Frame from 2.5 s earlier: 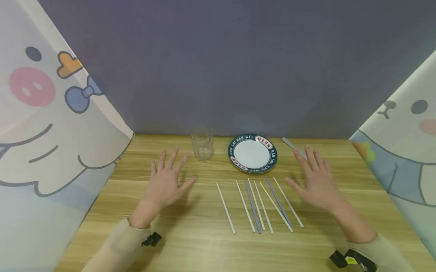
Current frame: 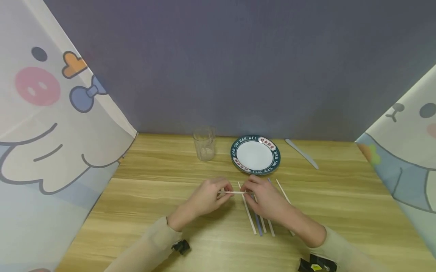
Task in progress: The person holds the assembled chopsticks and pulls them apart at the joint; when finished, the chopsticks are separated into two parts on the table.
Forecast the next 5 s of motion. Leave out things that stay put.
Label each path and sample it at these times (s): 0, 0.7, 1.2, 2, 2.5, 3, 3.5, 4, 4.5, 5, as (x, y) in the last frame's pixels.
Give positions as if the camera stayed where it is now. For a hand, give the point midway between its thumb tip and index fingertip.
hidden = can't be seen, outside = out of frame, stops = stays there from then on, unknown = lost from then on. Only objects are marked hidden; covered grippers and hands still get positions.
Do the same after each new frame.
white chopstick tip half: (222, 192) (222, 191) (223, 190) (226, 191) (226, 191) (206, 179) (197, 180) stops
white chopstick handle half: (247, 193) (247, 193) (248, 192) (251, 191) (250, 192) (272, 176) (311, 175) (320, 185) stops
left hand: (231, 196) (233, 196) (232, 196) (234, 198) (233, 198) (213, 184) (202, 184) stops
right hand: (243, 197) (244, 197) (246, 195) (251, 198) (251, 199) (272, 183) (312, 180) (322, 189) stops

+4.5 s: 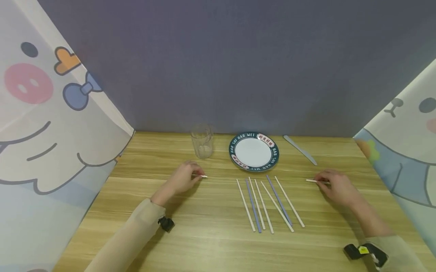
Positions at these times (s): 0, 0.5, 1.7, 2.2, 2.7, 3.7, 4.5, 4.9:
white chopstick tip half: (241, 191) (241, 191) (241, 191) (241, 193) (241, 195) (230, 178) (230, 174) (213, 170)
white chopstick handle half: (250, 218) (250, 218) (250, 218) (250, 218) (250, 219) (255, 179) (279, 171) (292, 167)
left hand: (201, 180) (199, 181) (232, 180) (245, 194) (242, 202) (238, 182) (231, 179) (216, 174)
right hand: (321, 186) (320, 186) (283, 181) (257, 198) (245, 215) (245, 186) unknown

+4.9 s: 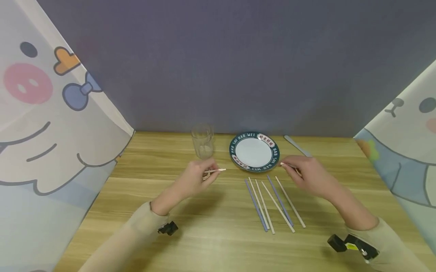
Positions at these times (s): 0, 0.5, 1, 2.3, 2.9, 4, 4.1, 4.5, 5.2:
white chopstick tip half: (214, 171) (198, 176) (194, 182) hidden (192, 181) stops
white chopstick handle half: (293, 167) (314, 168) (318, 183) hidden (321, 188) stops
blue chopstick tip half: (250, 192) (250, 192) (250, 192) (250, 192) (250, 192) (251, 195) (251, 195) (247, 199) (241, 182)
blue chopstick handle half: (262, 218) (262, 218) (262, 218) (262, 218) (262, 218) (261, 222) (261, 222) (262, 223) (263, 194)
left hand: (217, 175) (201, 179) (197, 187) (211, 182) (243, 187) (253, 205) (252, 206) (250, 206) (248, 189)
right hand: (285, 169) (310, 171) (316, 186) (309, 187) (280, 189) (256, 212) (256, 213) (256, 214) (258, 194)

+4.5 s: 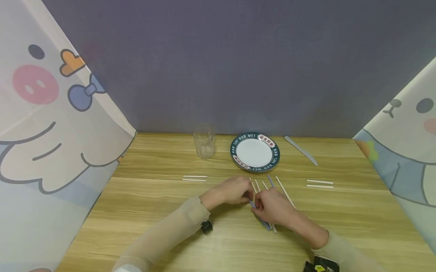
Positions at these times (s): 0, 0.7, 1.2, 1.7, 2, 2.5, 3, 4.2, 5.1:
blue chopstick tip half: (248, 198) (242, 181) (240, 179) (239, 179) (239, 180) (236, 181) (208, 175) (194, 186) (194, 186)
blue chopstick handle half: (263, 220) (264, 191) (264, 182) (263, 181) (263, 182) (266, 182) (291, 178) (322, 194) (323, 195)
left hand: (250, 205) (249, 189) (247, 184) (246, 184) (245, 185) (241, 185) (211, 179) (196, 191) (207, 187)
right hand: (257, 213) (259, 193) (255, 186) (254, 185) (254, 186) (257, 186) (286, 180) (318, 196) (312, 197)

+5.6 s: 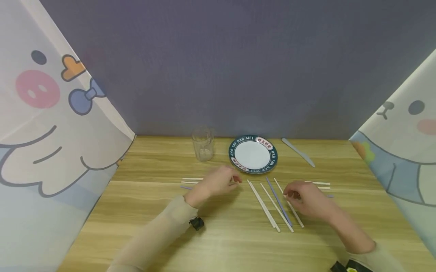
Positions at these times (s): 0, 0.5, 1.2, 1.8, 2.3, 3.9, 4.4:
white chopstick tip half: (254, 192) (256, 193) (251, 198) (245, 191) (239, 184) hidden (207, 180)
white chopstick handle half: (268, 216) (269, 216) (270, 216) (268, 198) (263, 185) hidden (307, 175)
left hand: (240, 187) (259, 197) (254, 204) (253, 197) (249, 190) unknown
right hand: (289, 201) (268, 212) (262, 215) (265, 202) (255, 193) unknown

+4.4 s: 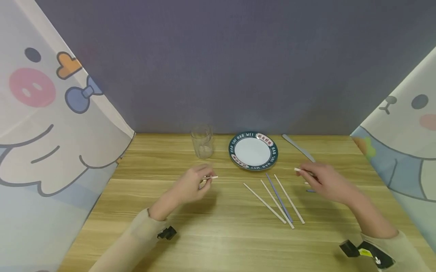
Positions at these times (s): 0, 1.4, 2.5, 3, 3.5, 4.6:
white chopstick tip half: (206, 178) (192, 194) stops
white chopstick handle half: (307, 172) (324, 199) stops
white chopstick tip half: (254, 193) (254, 193) (254, 193) (254, 193) (254, 194) (245, 189)
white chopstick handle half: (275, 213) (275, 213) (275, 213) (275, 213) (275, 213) (270, 190)
left hand: (212, 181) (195, 199) (201, 195) (234, 190) (258, 198) (253, 193)
right hand: (303, 179) (323, 203) (318, 200) (298, 200) (276, 205) (264, 196)

